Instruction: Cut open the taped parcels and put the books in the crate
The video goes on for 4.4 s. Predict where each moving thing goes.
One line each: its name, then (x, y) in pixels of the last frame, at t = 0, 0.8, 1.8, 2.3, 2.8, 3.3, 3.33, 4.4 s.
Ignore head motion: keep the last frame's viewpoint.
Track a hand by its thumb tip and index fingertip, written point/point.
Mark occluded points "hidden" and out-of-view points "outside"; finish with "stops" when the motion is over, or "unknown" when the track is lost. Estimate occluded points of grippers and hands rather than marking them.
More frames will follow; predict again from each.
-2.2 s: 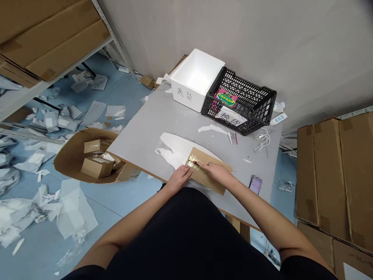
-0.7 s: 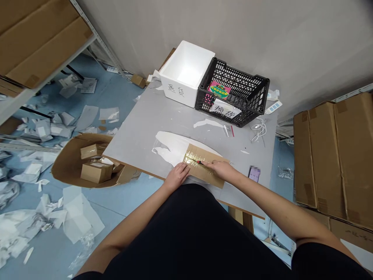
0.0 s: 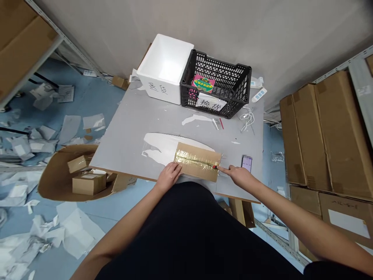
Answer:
red and black utility knife: (217, 167) (240, 177) (230, 174) (229, 175) (230, 175) (228, 181) (228, 181) (226, 184)
left hand: (181, 174)/(184, 167) (184, 172)/(186, 164) (194, 160)/(195, 149) (194, 162)/(194, 148) stops
right hand: (236, 174)/(219, 167) (242, 184)/(240, 172) (229, 181)/(229, 171) (229, 183)/(229, 172) (229, 182)/(229, 171) (228, 188)/(227, 176) (228, 189)/(227, 176) (228, 192)/(226, 179)

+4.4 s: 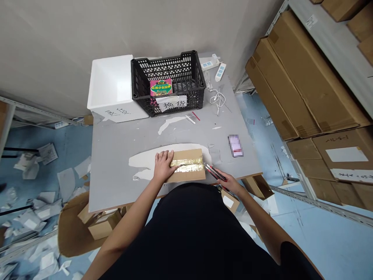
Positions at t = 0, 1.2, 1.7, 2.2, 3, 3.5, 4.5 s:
red and black utility knife: (215, 173) (217, 183) (211, 176) (198, 144) (185, 137) (204, 149) (208, 162)
left hand: (179, 165)/(174, 151) (179, 167)/(174, 152) (177, 167)/(174, 152) (175, 175)/(167, 163) (173, 178)/(174, 179) (164, 171)/(154, 161) (178, 173)/(176, 161)
right hand: (217, 180)/(215, 168) (219, 189)/(217, 176) (209, 180)/(208, 174) (196, 148)/(197, 144) (191, 141)/(191, 138) (201, 154)/(203, 151) (210, 168)/(207, 157)

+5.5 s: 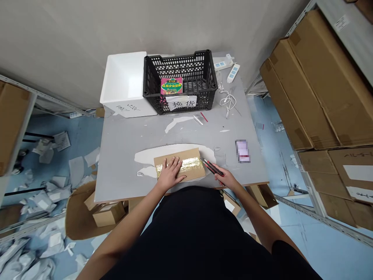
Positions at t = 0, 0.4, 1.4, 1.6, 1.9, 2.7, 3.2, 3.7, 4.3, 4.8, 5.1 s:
red and black utility knife: (213, 168) (214, 169) (221, 176) (217, 168) (214, 167) (218, 175) (218, 182) (218, 170) (217, 156) (221, 168) (221, 168)
right hand: (215, 176)/(213, 163) (218, 176)/(214, 165) (224, 182)/(221, 171) (220, 176)/(218, 165) (216, 175)/(214, 163) (220, 182)/(216, 169) (222, 190)/(218, 177) unknown

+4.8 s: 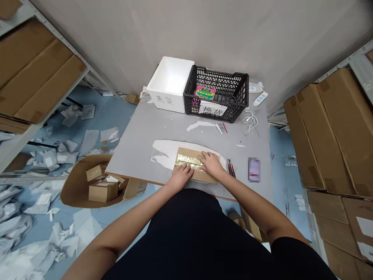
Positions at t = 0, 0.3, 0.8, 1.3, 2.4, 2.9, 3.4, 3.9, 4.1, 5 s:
small taped cardboard box: (197, 165) (196, 165) (196, 165) (198, 165) (197, 163) (198, 161) (198, 159) (196, 158) (198, 156) (198, 155)
left hand: (189, 176)/(194, 170) (188, 177)/(194, 170) (190, 175)/(193, 170) (190, 178)/(194, 169) (192, 176)/(192, 177) (206, 181)/(207, 169) (203, 177)/(205, 176) (192, 182)/(197, 171) (191, 168)/(194, 162) (182, 150)/(184, 150)
right hand: (201, 168)/(198, 158) (201, 167)/(197, 157) (201, 162)/(195, 153) (203, 158)/(195, 153) (201, 148)/(200, 147) (201, 148)/(200, 147) (202, 145)/(202, 144) (206, 136)/(206, 129) (206, 145)/(201, 141) (205, 161)/(208, 160)

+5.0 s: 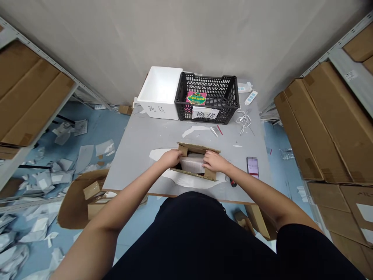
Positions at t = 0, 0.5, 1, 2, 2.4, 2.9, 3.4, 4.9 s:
small taped cardboard box: (195, 162) (197, 162) (198, 162) (197, 162) (197, 161) (197, 171) stops
orange and black book: hidden hidden hidden (188, 163) (191, 160) (201, 149) (204, 145) hidden
translucent white wrapping sheet: (193, 164) (193, 164) (193, 164) (191, 163) (193, 159) (211, 143) (229, 143) (176, 165)
left hand: (179, 158)/(181, 159) (182, 156)/(183, 156) (178, 158)/(178, 157) (178, 154)/(177, 153) (178, 149)/(176, 149) (174, 141)/(179, 140) (186, 160)/(182, 153) unknown
right hand: (203, 167)/(206, 165) (215, 166)/(212, 167) (210, 167)/(209, 160) (201, 171)/(200, 167) (203, 166)/(203, 163) (218, 152)/(217, 149) (227, 157)/(228, 151) (212, 196)/(208, 177)

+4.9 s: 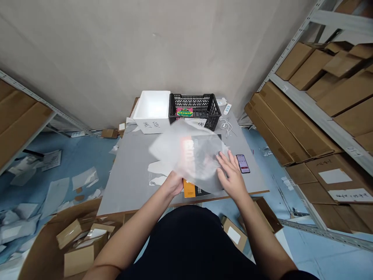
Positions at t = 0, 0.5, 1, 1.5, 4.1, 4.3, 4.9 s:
orange and black book: hidden (198, 168) (208, 162) (217, 160) (204, 147) (206, 147) (213, 157)
translucent white wrapping sheet: (188, 154) (186, 146) (241, 160) (266, 233) hidden hidden hidden
right hand: (219, 171)/(214, 157) (218, 169)/(209, 160) (266, 186)/(259, 172) (262, 215)/(264, 211) (218, 142)/(216, 140) (223, 140)/(218, 137) unknown

